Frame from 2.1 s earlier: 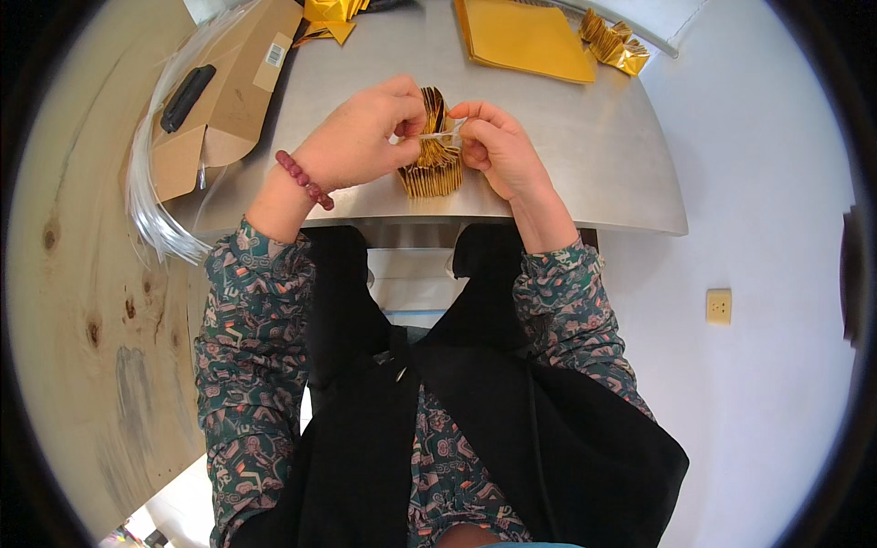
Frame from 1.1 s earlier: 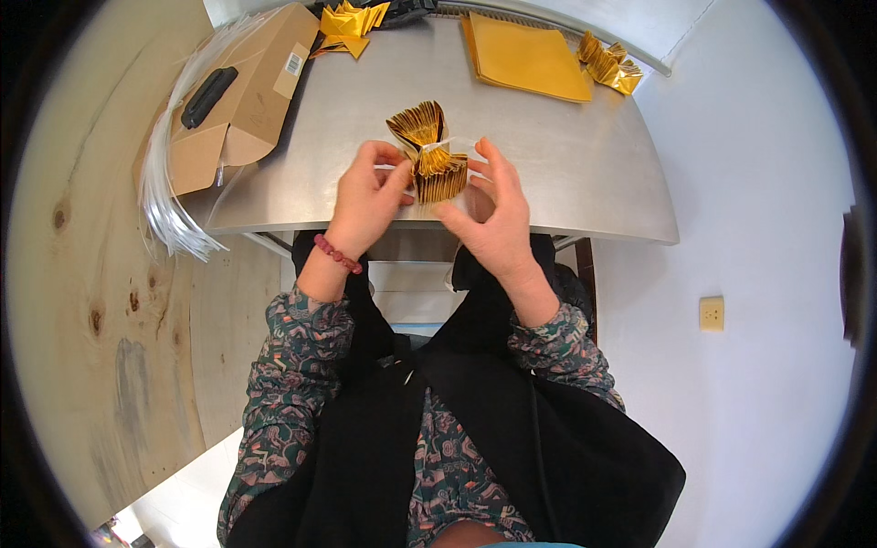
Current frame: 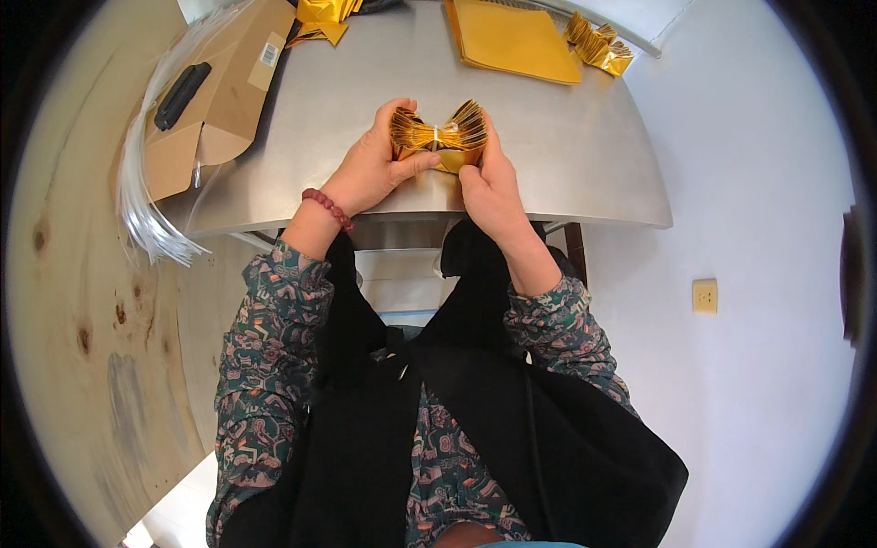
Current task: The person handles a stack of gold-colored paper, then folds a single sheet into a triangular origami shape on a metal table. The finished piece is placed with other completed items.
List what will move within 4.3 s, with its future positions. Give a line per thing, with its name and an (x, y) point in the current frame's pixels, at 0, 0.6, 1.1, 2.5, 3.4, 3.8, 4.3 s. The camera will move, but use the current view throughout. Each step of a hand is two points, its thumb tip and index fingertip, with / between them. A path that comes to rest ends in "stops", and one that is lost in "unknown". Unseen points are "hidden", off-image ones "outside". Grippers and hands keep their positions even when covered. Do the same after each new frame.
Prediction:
tied bundle of folded gold paper: (437, 138) (440, 105) (450, 80) (454, 90) (419, 63) (454, 133) (452, 129)
left hand: (431, 161)/(410, 106) (435, 66)/(433, 99) (414, 87)/outside (459, 130)/(412, 8) (427, 64)/(434, 52) (464, 141)/(469, 119) (469, 149)/(463, 117)
right hand: (466, 165)/(480, 108) (479, 84)/(465, 94) (499, 61)/(475, 76) (453, 123)/(497, 45) (431, 132)/(464, 66) (467, 123)/(474, 64) (452, 126)/(461, 80)

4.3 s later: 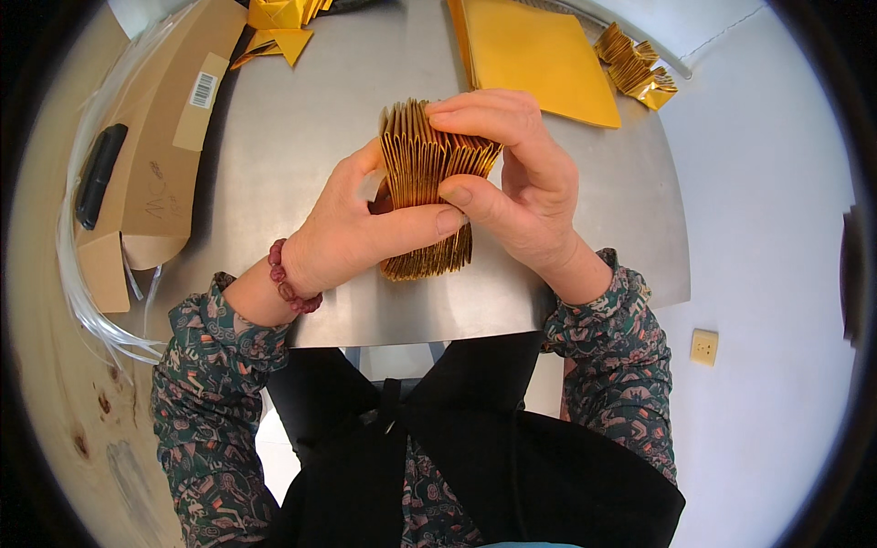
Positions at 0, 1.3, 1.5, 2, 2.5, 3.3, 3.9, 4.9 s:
tied bundle of folded gold paper: (429, 189) (408, 189) (413, 185) (408, 183) (399, 189) (397, 202) (409, 187) (424, 187)
left hand: (452, 220)/(447, 157) (416, 185)/(446, 155) (424, 197)/(449, 144) (421, 188)/(451, 150) (395, 169)/(451, 159) (410, 181)/(451, 182) (432, 193)/(450, 157) (450, 207)/(460, 166)
right hand: (428, 188)/(435, 124) (446, 176)/(432, 102) (447, 179)/(435, 100) (436, 170)/(457, 109) (460, 144)/(461, 107) (459, 162)/(450, 140) (444, 179)/(462, 137) (454, 175)/(457, 128)

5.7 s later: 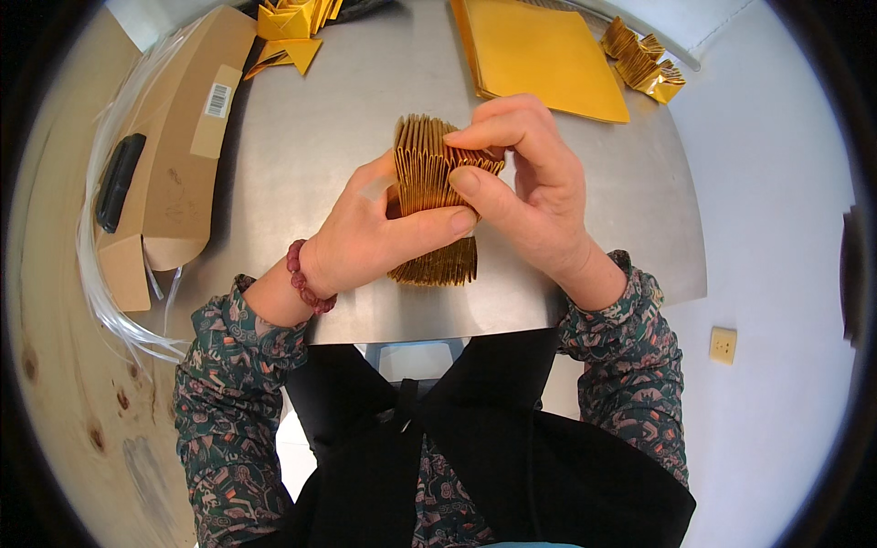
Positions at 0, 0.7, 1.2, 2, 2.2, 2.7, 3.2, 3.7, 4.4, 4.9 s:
tied bundle of folded gold paper: (438, 199) (448, 224) (450, 226) (423, 143) (410, 125) (429, 142) (420, 154) (432, 155) (382, 107) (421, 95)
left hand: (466, 226)/(463, 174) (482, 240)/(472, 191) (482, 235)/(468, 194) (341, 85)/(434, 98) (326, 77)/(415, 79) (391, 103)/(450, 99) (376, 101)/(456, 115) (386, 115)/(456, 114) (382, 134)/(401, 78) (372, 123)/(361, 47)
right hand: (446, 187)/(449, 144) (452, 186)/(420, 151) (450, 189)/(418, 156) (508, 113)/(468, 66) (491, 130)/(460, 78) (424, 217)/(411, 146) (420, 224)/(402, 168) (425, 249)/(433, 125) (395, 198)/(435, 66) (453, 157)/(487, 54)

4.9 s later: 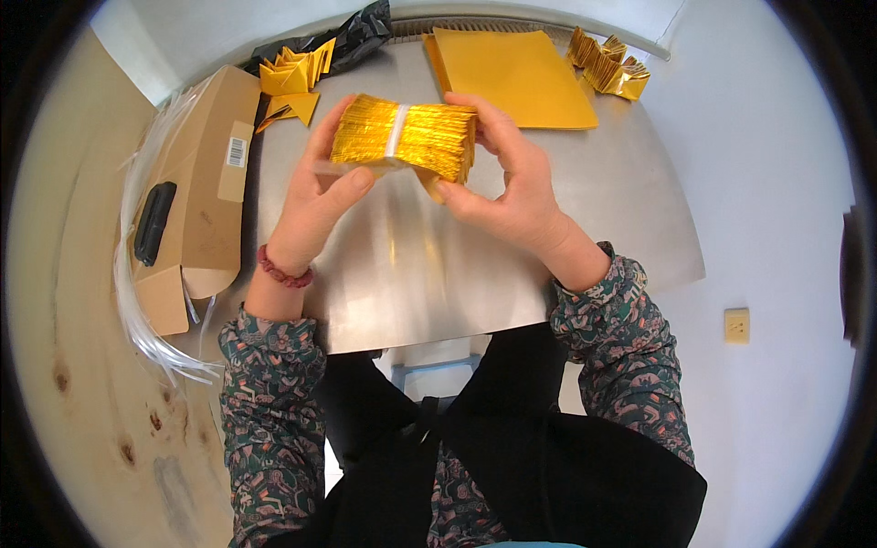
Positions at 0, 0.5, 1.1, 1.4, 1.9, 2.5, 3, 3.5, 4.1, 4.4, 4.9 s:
tied bundle of folded gold paper: (404, 138) (419, 154) (414, 152) (422, 164) (427, 166) (425, 161) (437, 151) (436, 171) (442, 151) (432, 167) (410, 157)
left hand: (368, 167)/(352, 101) (354, 144)/(397, 125) (419, 182)/(353, 112) (435, 208)/(365, 121) (442, 211)/(377, 123) (440, 199)/(382, 124) (441, 212)/(399, 133) (430, 216)/(401, 162) (429, 189)/(388, 121) (392, 146)/(395, 136) (354, 128)/(394, 143)
right hand: (437, 187)/(452, 96) (420, 192)/(460, 85) (429, 175)/(451, 94) (439, 176)/(458, 97) (442, 178)/(458, 98) (439, 180)/(454, 91) (474, 136)/(452, 103) (489, 155)/(447, 112) (474, 142)/(467, 104) (484, 140)/(471, 72) (484, 197)/(449, 94)

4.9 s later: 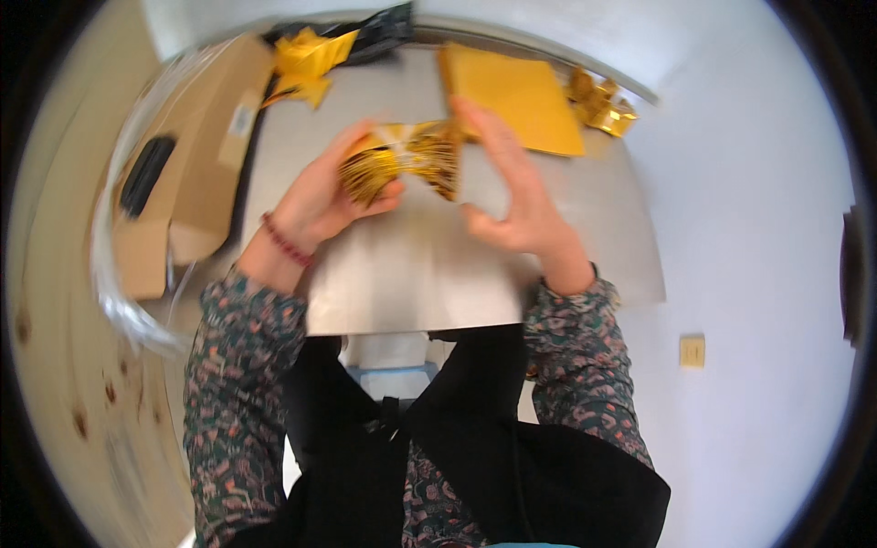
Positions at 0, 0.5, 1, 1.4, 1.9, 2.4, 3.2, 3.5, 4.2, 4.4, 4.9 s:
tied bundle of folded gold paper: (401, 159) (505, 148) (627, 158) (632, 155) (631, 148) (632, 142) (638, 136) (632, 135) (623, 146) (621, 147) (639, 142)
left hand: (355, 120)/(389, 143) (381, 145)/(412, 185) (393, 187)/(410, 204) (384, 202)/(401, 216) (383, 208)/(400, 219) (391, 209)/(407, 218) (401, 207)/(412, 220) (397, 204)/(411, 216) (390, 204)/(405, 213) stops
right hand: (469, 207)/(460, 108) (501, 174)/(513, 129) (635, 162)/(631, 154) (638, 168)/(636, 158) (649, 164)/(658, 156) (639, 159)/(638, 130) (630, 154)/(639, 126) (639, 147)/(657, 122) (640, 150)/(636, 145) (636, 152)/(633, 144) (661, 148)/(645, 146)

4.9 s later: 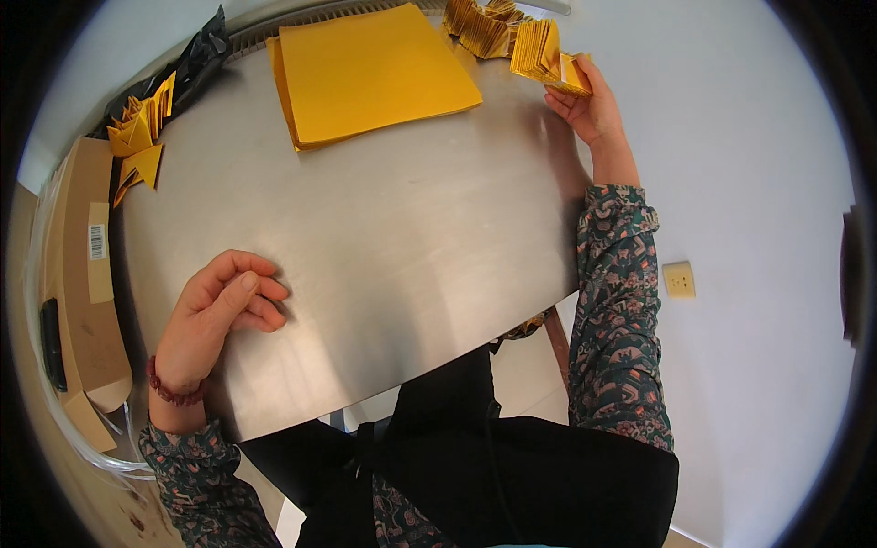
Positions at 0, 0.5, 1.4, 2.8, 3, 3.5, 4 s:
tied bundle of folded gold paper: (548, 58) (547, 57) (548, 52) (533, 45) stops
left hand: (249, 272)/(271, 270) (246, 270)/(268, 268) (244, 269)/(268, 268) (260, 272)/(281, 268) (269, 262)/(288, 267) (307, 229)/(324, 240) (319, 227)/(333, 239)
right hand: (579, 56)/(558, 60) (575, 56)/(553, 65) (579, 52)/(564, 59) (536, 65)/(553, 52) (565, 66)/(585, 57) (403, 110)/(400, 68) (373, 127)/(377, 90)

